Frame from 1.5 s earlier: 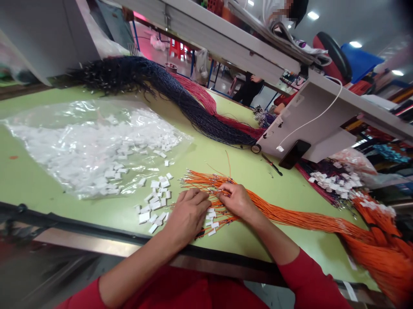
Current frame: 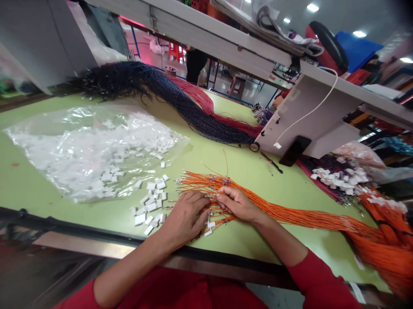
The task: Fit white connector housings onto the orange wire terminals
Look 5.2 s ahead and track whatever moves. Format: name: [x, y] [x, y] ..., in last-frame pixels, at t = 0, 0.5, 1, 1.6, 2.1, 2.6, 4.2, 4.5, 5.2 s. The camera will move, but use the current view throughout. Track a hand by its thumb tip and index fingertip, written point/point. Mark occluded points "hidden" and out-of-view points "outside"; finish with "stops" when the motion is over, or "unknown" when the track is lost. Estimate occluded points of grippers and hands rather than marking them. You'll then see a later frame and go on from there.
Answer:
white connector housing: hidden hidden hidden hidden hidden [204, 199] [215, 204] stops
left hand: [208, 209]/[214, 206] [212, 202]/[212, 210] [192, 215]/[199, 196] [156, 194]/[164, 181] [175, 188]/[173, 191] [207, 201]/[204, 199] [218, 201]/[214, 203] [218, 201]/[214, 205] [218, 206]/[214, 210]
right hand: [217, 194]/[222, 204] [215, 199]/[220, 202] [217, 205]/[223, 205] [218, 198]/[222, 202] [217, 206]/[222, 208] [219, 202]/[222, 204] [222, 200]/[223, 202] [221, 201]/[223, 202] [215, 205]/[219, 207]

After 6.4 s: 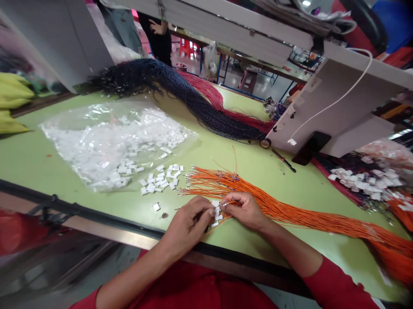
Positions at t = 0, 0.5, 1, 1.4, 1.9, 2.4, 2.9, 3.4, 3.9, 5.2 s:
white connector housing: [157, 207] [182, 204] [207, 201] [214, 203] [217, 203] [215, 203] [214, 203] [214, 204] hidden hidden
white connector housing: hidden hidden hidden hidden hidden hidden [169, 177] [172, 178] [213, 204] [215, 202]
left hand: [211, 210]/[216, 214] [157, 204]/[155, 206] [203, 202]/[207, 203] [212, 205]/[215, 206] [213, 203]/[219, 205] [195, 186]/[201, 179] [162, 183]/[175, 176] [174, 176]/[177, 180] [214, 205]/[214, 206] [148, 199]/[144, 188]
right hand: [219, 206]/[221, 208] [221, 205]/[222, 206] [220, 205]/[220, 205] [222, 205]/[221, 205] [221, 207]/[221, 208] [223, 199]/[223, 200] [222, 203]/[218, 205] [221, 205]/[219, 204] [222, 206]/[223, 208] [221, 209]/[220, 206]

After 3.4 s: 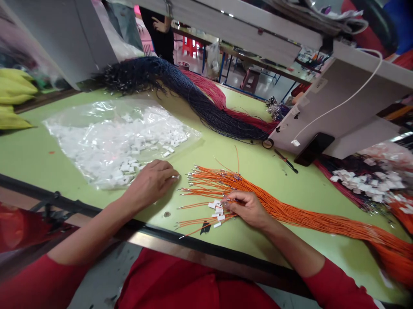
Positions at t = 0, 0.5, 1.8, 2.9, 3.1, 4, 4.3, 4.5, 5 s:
white connector housing: [176, 177] [216, 203] [218, 202] [218, 202] [218, 201] hidden hidden hidden hidden
left hand: [178, 175]/[180, 179] [218, 205]/[217, 206] [152, 198]/[148, 187] [176, 181]/[177, 185] [174, 178]/[180, 175] [224, 203]/[224, 202] [226, 201]/[222, 201] [227, 203]/[223, 203] [225, 201]/[222, 198]
right hand: [224, 205]/[222, 204] [226, 206]/[227, 207] [225, 209]/[223, 206] [230, 200]/[229, 202] [231, 197]/[228, 200] [227, 204]/[231, 203] [226, 205]/[230, 204] [226, 205]/[230, 205] [232, 202]/[235, 201]

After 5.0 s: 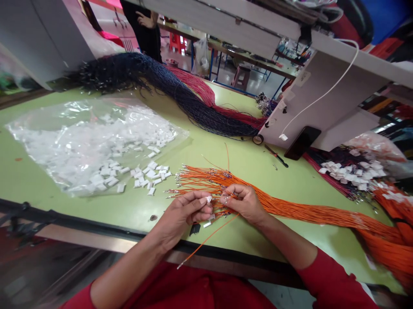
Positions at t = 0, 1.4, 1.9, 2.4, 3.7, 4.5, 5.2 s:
white connector housing: hidden hidden hidden [157, 192] [211, 199] [213, 200] [215, 200]
left hand: [211, 200]/[210, 197] [215, 202]/[212, 199] [195, 212]/[197, 205] [160, 195]/[164, 196] [216, 201]/[217, 200] [214, 201]/[213, 197] [215, 202]/[213, 199]

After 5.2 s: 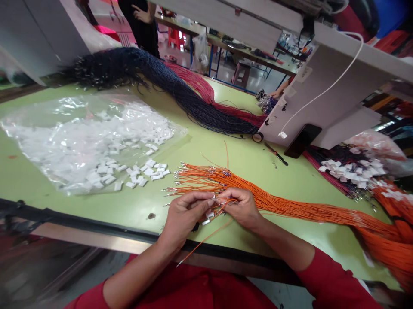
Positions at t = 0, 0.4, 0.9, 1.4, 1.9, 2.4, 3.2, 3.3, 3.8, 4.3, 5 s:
white connector housing: [214, 198] [215, 201] [207, 198] [200, 202] [206, 198] [206, 198] hidden hidden hidden hidden hidden
white connector housing: hidden hidden hidden hidden hidden [162, 168] [212, 196] [213, 197] [212, 199] [215, 200] [207, 196]
left hand: [213, 200]/[212, 197] [213, 202]/[213, 202] [209, 213]/[215, 216] [215, 197]/[217, 203] [191, 185]/[195, 182] [163, 173]/[165, 174] [212, 199]/[212, 198] [212, 200]/[212, 198] [212, 198]/[213, 199] [216, 199]/[216, 206] [205, 206]/[211, 205]
right hand: [216, 200]/[217, 202] [215, 201]/[218, 201] [222, 194]/[224, 199] [221, 193]/[222, 202] [222, 193]/[224, 195] [220, 194]/[223, 195] [220, 196]/[223, 199] [219, 198]/[223, 200] [218, 202]/[222, 203] [216, 201]/[220, 203] [214, 197]/[217, 199]

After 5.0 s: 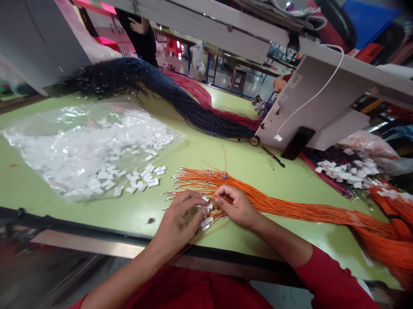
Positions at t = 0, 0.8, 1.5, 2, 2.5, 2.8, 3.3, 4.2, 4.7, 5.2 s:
white connector housing: hidden hidden [171, 179] [204, 199] [205, 200] [209, 202] [204, 200] stops
left hand: [204, 208]/[210, 207] [163, 182]/[159, 181] [171, 182]/[173, 182] [204, 198]/[205, 198] [204, 198]/[207, 200] [210, 201]/[211, 203] [199, 197]/[202, 198] [161, 173]/[163, 175] [161, 174]/[164, 176] [167, 170]/[168, 172]

